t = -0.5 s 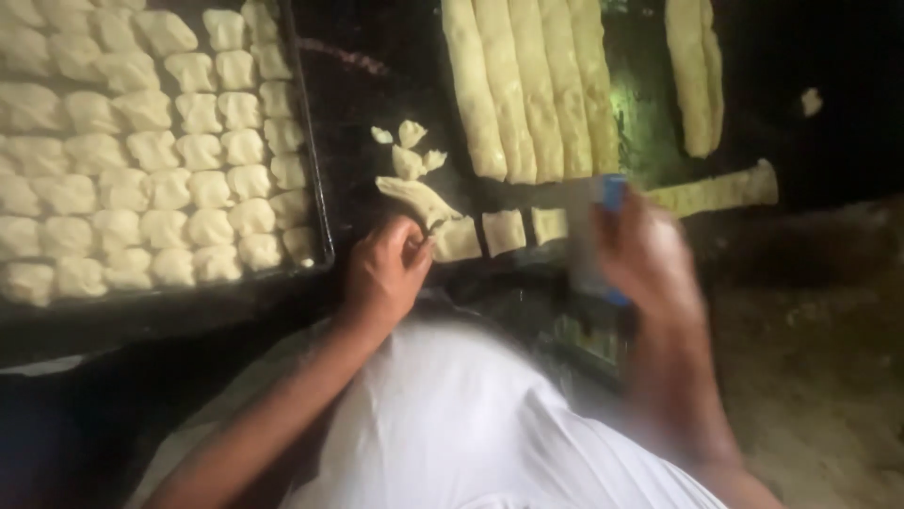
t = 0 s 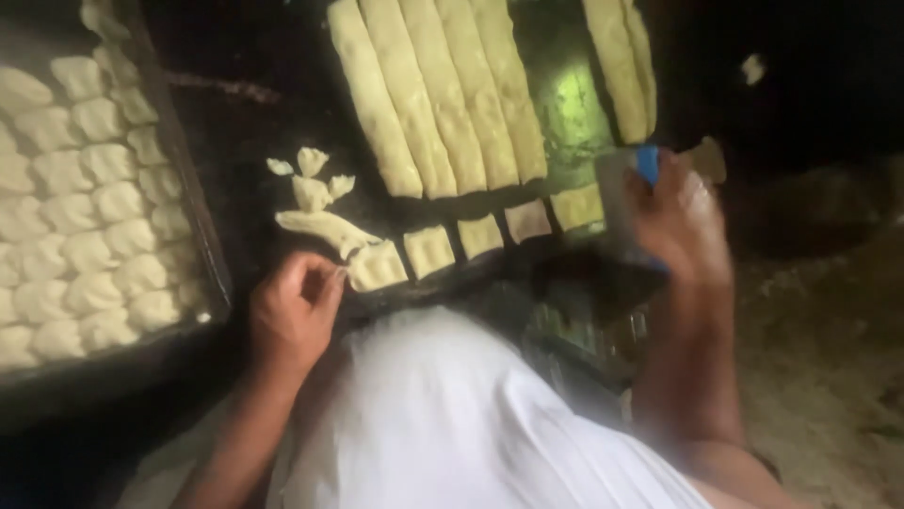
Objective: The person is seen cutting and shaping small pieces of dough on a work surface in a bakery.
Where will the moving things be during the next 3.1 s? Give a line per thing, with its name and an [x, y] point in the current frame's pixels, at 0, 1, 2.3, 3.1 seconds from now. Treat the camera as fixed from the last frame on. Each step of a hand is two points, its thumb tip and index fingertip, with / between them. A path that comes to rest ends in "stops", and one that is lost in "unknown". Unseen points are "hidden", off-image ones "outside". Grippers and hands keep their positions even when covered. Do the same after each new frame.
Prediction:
metal dough scraper with blue handle: [630, 206] [773, 119] [285, 144] [285, 144]
square dough piece: [376, 266] [376, 266] [247, 273] [308, 244]
elongated dough scrap: [325, 229] [325, 229] [257, 246] [223, 249]
left hand: [342, 266]/[328, 267] [354, 276]/[336, 267] [221, 303]/[215, 275] [278, 278]/[275, 261]
right hand: [622, 178]/[643, 165] [752, 94]/[764, 71] [251, 229]/[233, 214] [299, 256]/[290, 226]

